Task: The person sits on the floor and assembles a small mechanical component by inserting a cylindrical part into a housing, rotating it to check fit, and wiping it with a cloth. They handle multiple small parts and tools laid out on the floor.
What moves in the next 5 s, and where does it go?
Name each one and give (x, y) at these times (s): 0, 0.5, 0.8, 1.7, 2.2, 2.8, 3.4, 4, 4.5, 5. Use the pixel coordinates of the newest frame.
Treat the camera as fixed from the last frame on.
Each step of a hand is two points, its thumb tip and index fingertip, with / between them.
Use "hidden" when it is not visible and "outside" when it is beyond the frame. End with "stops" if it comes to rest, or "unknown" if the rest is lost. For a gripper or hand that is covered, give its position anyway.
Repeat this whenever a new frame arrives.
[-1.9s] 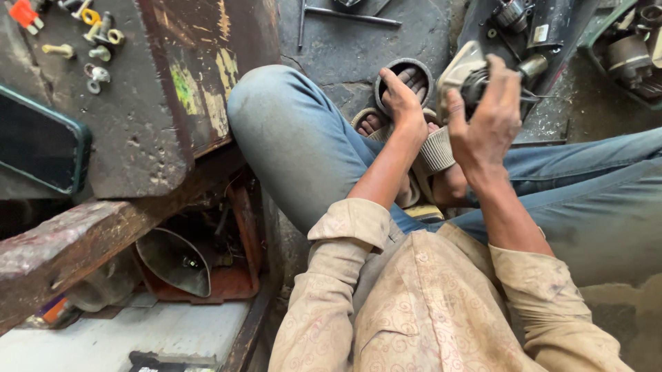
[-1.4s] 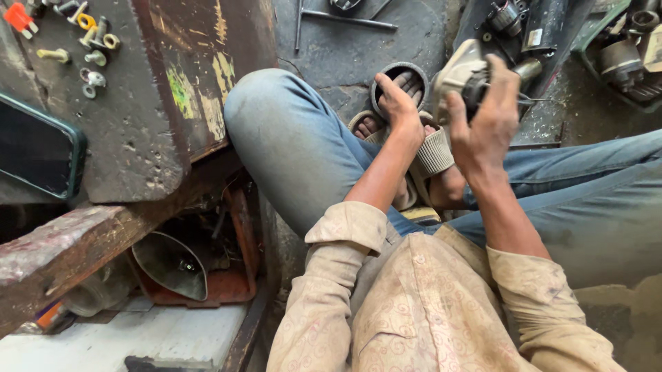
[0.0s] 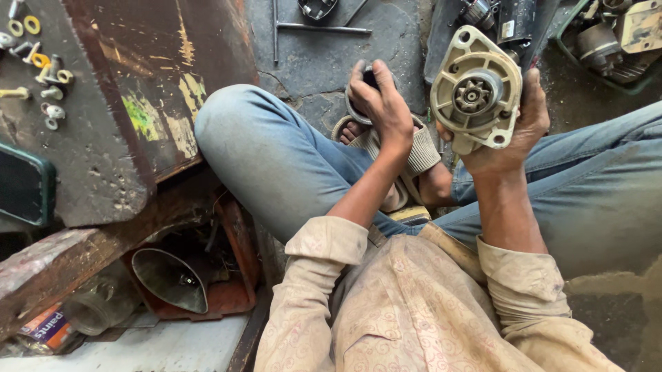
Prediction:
cast aluminium starter motor housing: (476, 91) (476, 80) (462, 80) (455, 84) (472, 85) (457, 79) (456, 82) (498, 71) (488, 79) (435, 72)
steel shaft with black gear carrier: hidden hidden (485, 88) (474, 77) (494, 92) (502, 86) (481, 93) (533, 80) (524, 82) (538, 71)
small steel pinion gear: (473, 95) (435, 74) (433, 84) hidden hidden hidden (421, 72) (458, 49) hidden hidden
left hand: (378, 63)/(358, 61) (388, 62)/(437, 43) (419, 61)/(444, 68) (420, 64)/(448, 51) (429, 60)/(468, 53) (415, 59)/(448, 47) (409, 64)/(432, 51) (446, 61)/(456, 41) (449, 62)/(460, 41) (394, 57)/(409, 45)
right hand: (539, 71)/(481, 63) (527, 64)/(498, 52) (454, 93)/(496, 61) (461, 95)/(500, 57) (479, 104)/(521, 67) (499, 98)/(531, 69) (474, 101)/(508, 59) (517, 79)/(533, 48) (532, 77)/(536, 52) (583, 55)/(574, 49)

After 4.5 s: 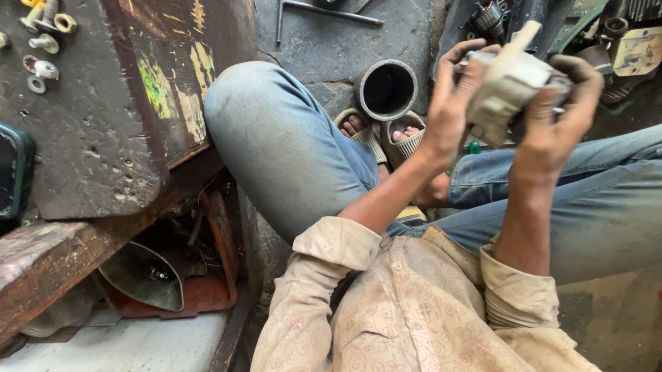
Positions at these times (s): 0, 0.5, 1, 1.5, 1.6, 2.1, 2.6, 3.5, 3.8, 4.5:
cast aluminium starter motor housing: (507, 85) (443, 72) (445, 71) (429, 70) (427, 72) (409, 77) (410, 77) (417, 87) (414, 100) (418, 85)
steel shaft with black gear carrier: (555, 91) (564, 82) (503, 58) (484, 64) (484, 64) (484, 64) (471, 64) (403, 8) stops
left hand: (469, 63)/(478, 43) (404, 51)/(419, 41) (410, 45)/(431, 34) (399, 44)/(422, 36) (394, 44)/(420, 35) (378, 48)/(402, 41) (381, 48)/(404, 43) (389, 57)/(411, 46) (384, 72)/(405, 61) (389, 55)/(411, 45)
right hand: (560, 87)/(557, 63) (606, 71)/(590, 64) (474, 23)/(511, 19) outside (481, 50)/(490, 31) outside (454, 52)/(461, 44) (520, 10)/outside outside outside

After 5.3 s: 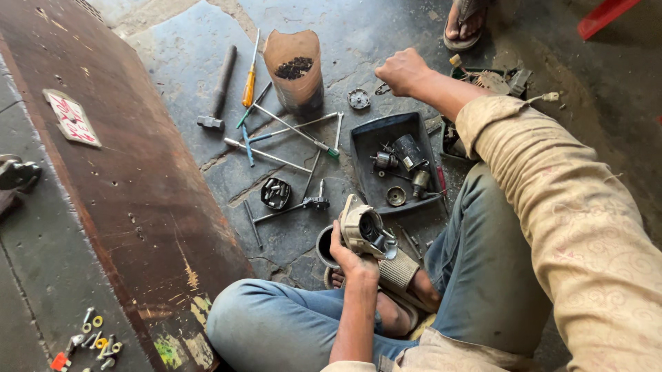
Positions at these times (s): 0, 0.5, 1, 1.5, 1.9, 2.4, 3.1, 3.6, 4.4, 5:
cast aluminium starter motor housing: (365, 229) (368, 235) (368, 240) (368, 237) (367, 232) (355, 223) (339, 214) stops
left hand: (334, 222)/(345, 208) (337, 230)/(347, 215) (336, 232)/(346, 217) (336, 230)/(347, 215) (336, 227)/(350, 211) (324, 218)/(338, 201) (311, 213)/(328, 197) (315, 217)/(329, 200) stops
right hand: (387, 81)/(381, 78) (386, 113)/(373, 103) (376, 118)/(353, 104) (373, 116)/(354, 103) (370, 112)/(350, 101) (334, 173)/(329, 159) (361, 227)/(346, 213) (371, 230)/(341, 215) (366, 236)/(350, 223) (372, 232)/(354, 209)

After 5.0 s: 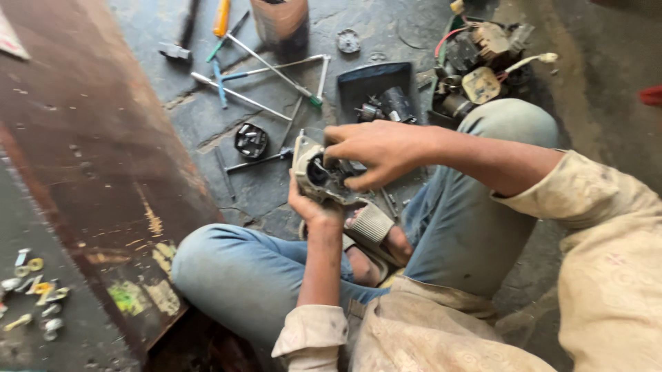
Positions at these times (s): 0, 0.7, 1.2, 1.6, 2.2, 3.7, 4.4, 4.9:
left hand: (290, 170)/(308, 149) (286, 171)/(303, 152) (292, 171)/(308, 152) (293, 170)/(308, 154) (295, 166)/(309, 152) (308, 166)/(321, 152) stops
right hand: (352, 186)/(335, 161) (367, 134)/(351, 115) (369, 63)/(362, 40) (369, 38)/(368, 20) unknown

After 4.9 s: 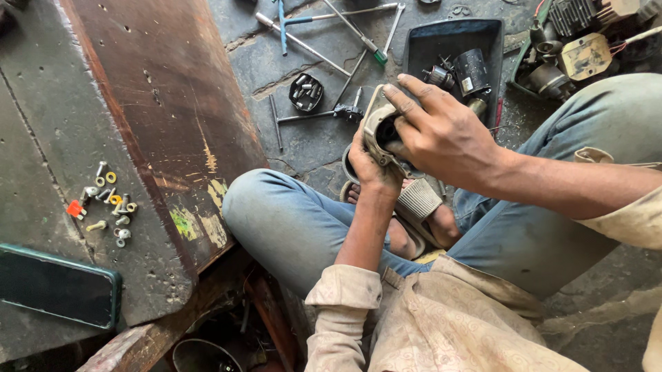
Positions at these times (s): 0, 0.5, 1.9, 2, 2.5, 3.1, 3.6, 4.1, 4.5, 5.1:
right hand: (397, 146)/(406, 119) (403, 139)/(397, 119) (401, 147)/(392, 126) (401, 145)/(392, 127) (410, 138)/(401, 127) (411, 139)/(395, 121) (437, 121)/(415, 105) (412, 118)/(427, 82) (391, 170)/(388, 114) (390, 166)/(388, 122)

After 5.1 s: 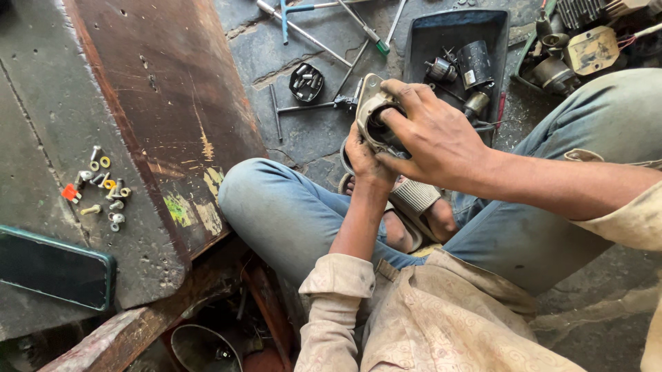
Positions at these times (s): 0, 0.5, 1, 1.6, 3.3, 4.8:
cast aluminium starter motor housing: (380, 116) (382, 117) (374, 118) (374, 95) (594, 174) hidden
small steel pinion gear: hidden hidden hidden hidden (310, 146) (348, 162)
left hand: (360, 116)/(377, 101) (358, 118)/(376, 104) (349, 119)/(365, 102) (351, 108)/(361, 90) (292, 120)/(310, 128) (335, 129)/(354, 154)
right hand: (388, 159)/(387, 114) (392, 158)/(389, 117) (389, 161)/(378, 120) (396, 127)/(397, 104) (592, 165)/(619, 157) unknown

